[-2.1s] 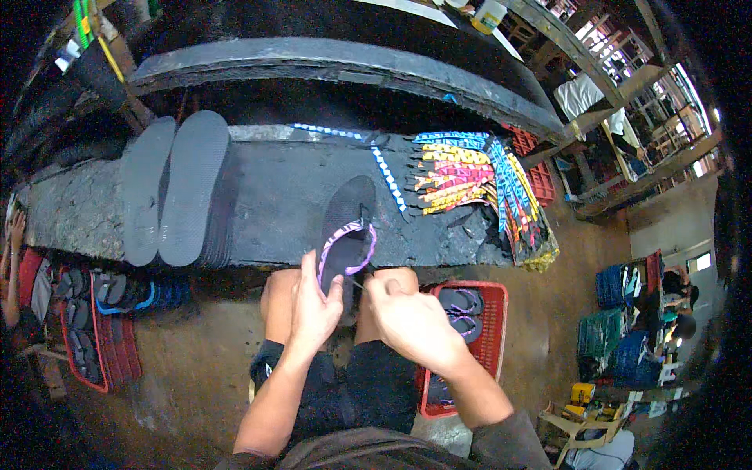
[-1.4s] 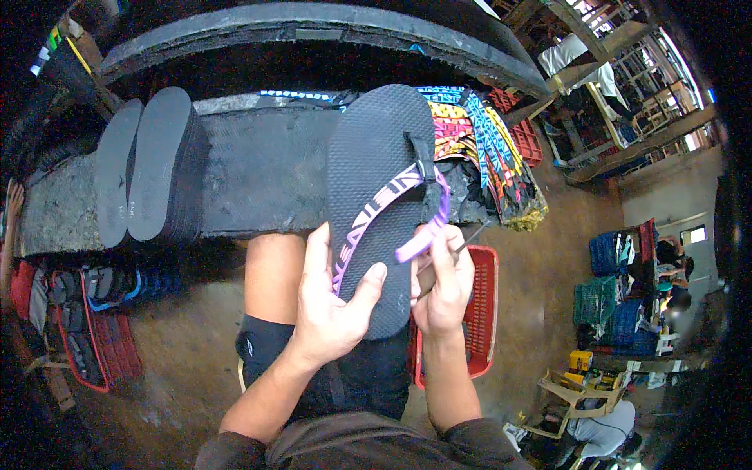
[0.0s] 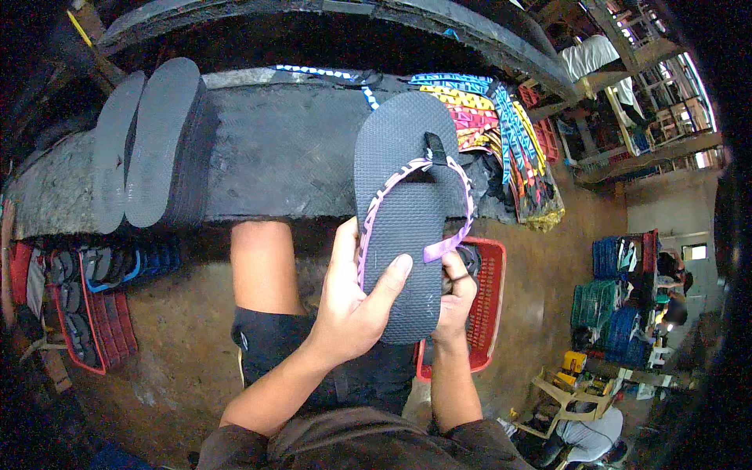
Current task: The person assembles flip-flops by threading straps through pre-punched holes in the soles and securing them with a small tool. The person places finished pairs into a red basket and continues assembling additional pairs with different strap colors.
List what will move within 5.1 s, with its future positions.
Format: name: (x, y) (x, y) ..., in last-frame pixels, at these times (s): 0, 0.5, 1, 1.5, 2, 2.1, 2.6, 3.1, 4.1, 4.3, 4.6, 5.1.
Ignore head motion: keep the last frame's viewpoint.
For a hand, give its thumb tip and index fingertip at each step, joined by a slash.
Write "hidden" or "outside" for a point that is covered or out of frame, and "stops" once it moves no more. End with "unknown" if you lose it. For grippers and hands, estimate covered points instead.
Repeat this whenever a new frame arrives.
black flip-flop with purple strap: (407, 214) (403, 200) (444, 216) (388, 202) (398, 194) (394, 193) (378, 187) (339, 197) (332, 193) (325, 184) (309, 191) (347, 235)
small awl tool: hidden hidden hidden (437, 258) (450, 255) (445, 253) (396, 262) (357, 269) hidden hidden hidden (450, 284)
left hand: (405, 261)/(382, 213) (395, 258)/(367, 205) (412, 256)/(399, 208) (355, 250)/(344, 228) (362, 252)/(353, 232) (359, 256)/(352, 237) (345, 239)/(345, 223) (325, 238)/(329, 233) (318, 230)/(317, 232) (314, 233)/(313, 227) (306, 235)/(306, 232) (320, 247)/(321, 247)
right hand: (405, 276)/(423, 251) (451, 248)/(436, 230) (410, 268)/(398, 241) (396, 248)/(399, 237) (411, 238)/(409, 234) (407, 235)/(404, 230) (383, 224)/(382, 217) (358, 286)/(363, 255) (343, 264)/(347, 255) (322, 251)/(323, 249) (311, 268)/(313, 261) (459, 314)/(458, 273)

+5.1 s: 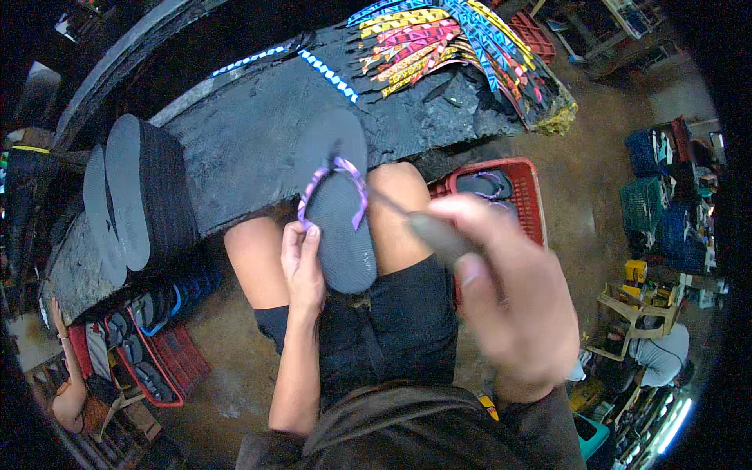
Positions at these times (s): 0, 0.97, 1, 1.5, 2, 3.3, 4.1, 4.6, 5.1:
black flip-flop with purple strap: (337, 202) (348, 193) (338, 195) (300, 221) (272, 192) (357, 157) (440, 159) (431, 145) (395, 144)
small awl tool: (432, 231) (389, 265) (385, 266) (452, 191) hidden hidden hidden hidden (455, 229)
left hand: (312, 224)/(315, 223) (313, 258)/(333, 225) (315, 259)/(331, 225) (291, 281)/(321, 286) (251, 235)/(297, 227) (326, 210)/(351, 206) (360, 221)/(380, 193) (340, 201)/(370, 182) (328, 208)/(336, 189)
right hand: (454, 265)/(438, 215) (405, 293)/(417, 266) (396, 293)/(414, 264) (363, 332)/(395, 296) (376, 327)/(400, 259) (369, 257)/(365, 211) (402, 227)/(403, 188) (416, 207)/(392, 189) (430, 222)/(416, 196)

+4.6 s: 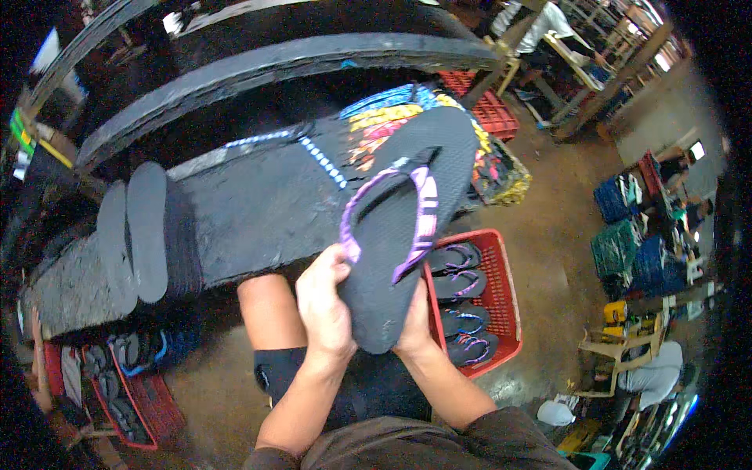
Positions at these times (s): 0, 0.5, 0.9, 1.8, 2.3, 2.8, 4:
black flip-flop with purple strap: (402, 223) (370, 223) (411, 236) (439, 278) (451, 326) (457, 323) (466, 323)
small awl tool: hidden (421, 287) (440, 317) (434, 344) (433, 350) (442, 349) (453, 290)
left hand: (333, 264)/(355, 251) (323, 270)/(329, 256) (400, 282)/(382, 264) (420, 307)/(414, 295) (420, 309)/(420, 307) (390, 317)/(392, 313) (451, 284)/(471, 290)
right hand: (390, 271)/(371, 258) (401, 282)/(390, 263) (409, 310)/(409, 289) (449, 313)/(446, 309) (447, 327)/(445, 332) (451, 326)/(449, 332) (459, 336)/(485, 321)

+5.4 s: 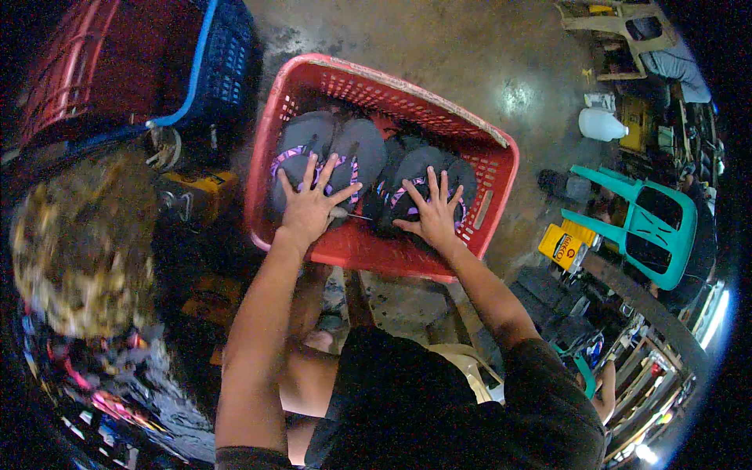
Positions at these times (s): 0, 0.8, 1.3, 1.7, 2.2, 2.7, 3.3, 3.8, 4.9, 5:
small awl tool: (343, 214) outside hidden hidden hidden hidden outside outside outside outside
black rubber sole: outside outside outside outside outside outside (299, 469) outside outside outside
blue patterned strap: hidden hidden hidden (42, 353) hidden hidden outside outside outside outside
left hand: (337, 209)/(360, 186) (283, 454)/(222, 461) outside outside outside outside outside/(258, 464) outside outside outside
right hand: (397, 224)/(407, 182) outside/(226, 469) (30, 320)/(22, 312) (44, 351)/(31, 343) unknown

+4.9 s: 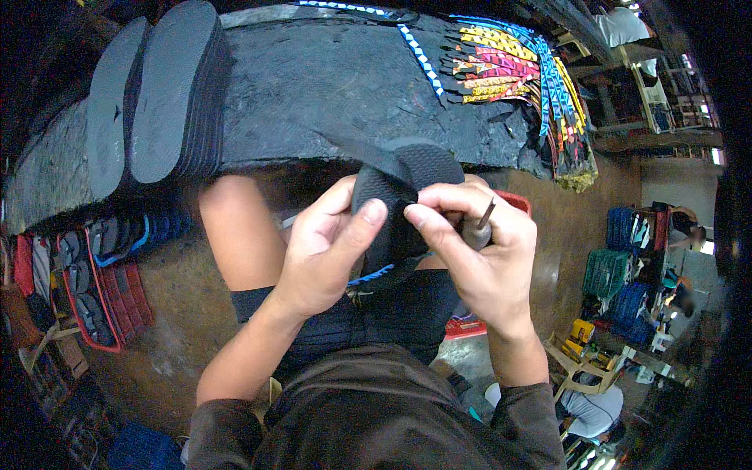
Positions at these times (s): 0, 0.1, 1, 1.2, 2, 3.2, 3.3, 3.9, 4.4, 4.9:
small awl tool: (478, 230) (476, 228) hidden hidden (429, 283) (456, 278) (458, 277) (445, 241) (438, 255) (468, 203)
black rubber sole: (399, 211) (400, 211) (350, 213) (360, 276) (390, 297) (370, 281) (374, 278) (380, 272) (385, 273) (364, 177)
blue patterned strap: (382, 270) (381, 273) (344, 256) (444, 231) hidden (433, 329) (452, 313) (436, 290) (386, 257) (361, 137)
left hand: (373, 203)/(393, 174) (390, 219)/(400, 178) (352, 185)/(348, 171) (350, 189)/(334, 170) (377, 300)/(391, 298) (366, 265)/(390, 251) (367, 259)/(388, 261) (372, 231)/(369, 240) (371, 301)/(361, 277) (377, 210)/(365, 166)
right hand: (414, 222)/(419, 207) (419, 220)/(420, 204) (362, 204)/(363, 195) (342, 199)/(346, 201) (449, 303)/(462, 288) (415, 301)/(422, 286) (425, 286)/(429, 271) (407, 249)/(400, 242) (395, 281)/(392, 258) (420, 190)/(431, 172)

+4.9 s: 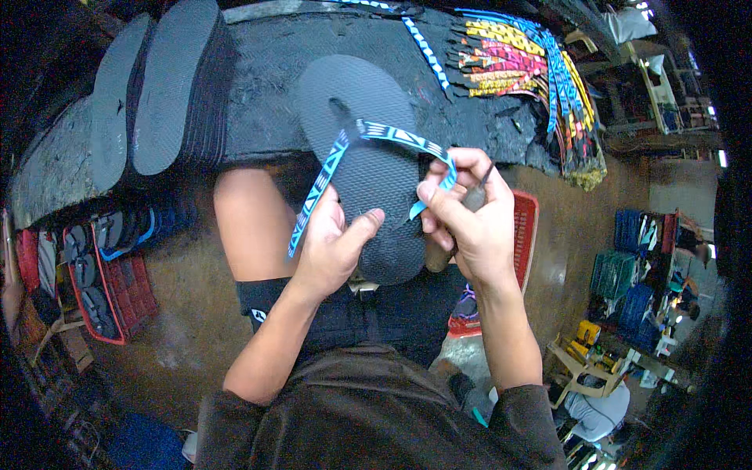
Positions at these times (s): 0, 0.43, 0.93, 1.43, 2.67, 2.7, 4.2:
small awl tool: (472, 197) (449, 182) (438, 185) (371, 181) (510, 212) (514, 216) (499, 239)
black rubber sole: (367, 170) (347, 147) (322, 131) (313, 129) (432, 133) (432, 135) (435, 179)
blue patterned strap: (362, 129) (331, 106) (301, 95) (298, 102) (443, 126) (443, 128) (403, 148)
left hand: (379, 205)/(367, 159) (354, 171)/(341, 139) (352, 163)/(324, 133) (341, 160)/(315, 135) (439, 224)/(409, 162) (437, 228)/(405, 164) (443, 240)/(427, 179)
right hand: (423, 184)/(435, 166) (399, 172)/(413, 153) (410, 182)/(438, 128) (374, 201)/(370, 168) (471, 187)/(467, 175) (476, 193)/(469, 181) (467, 236)/(452, 202)

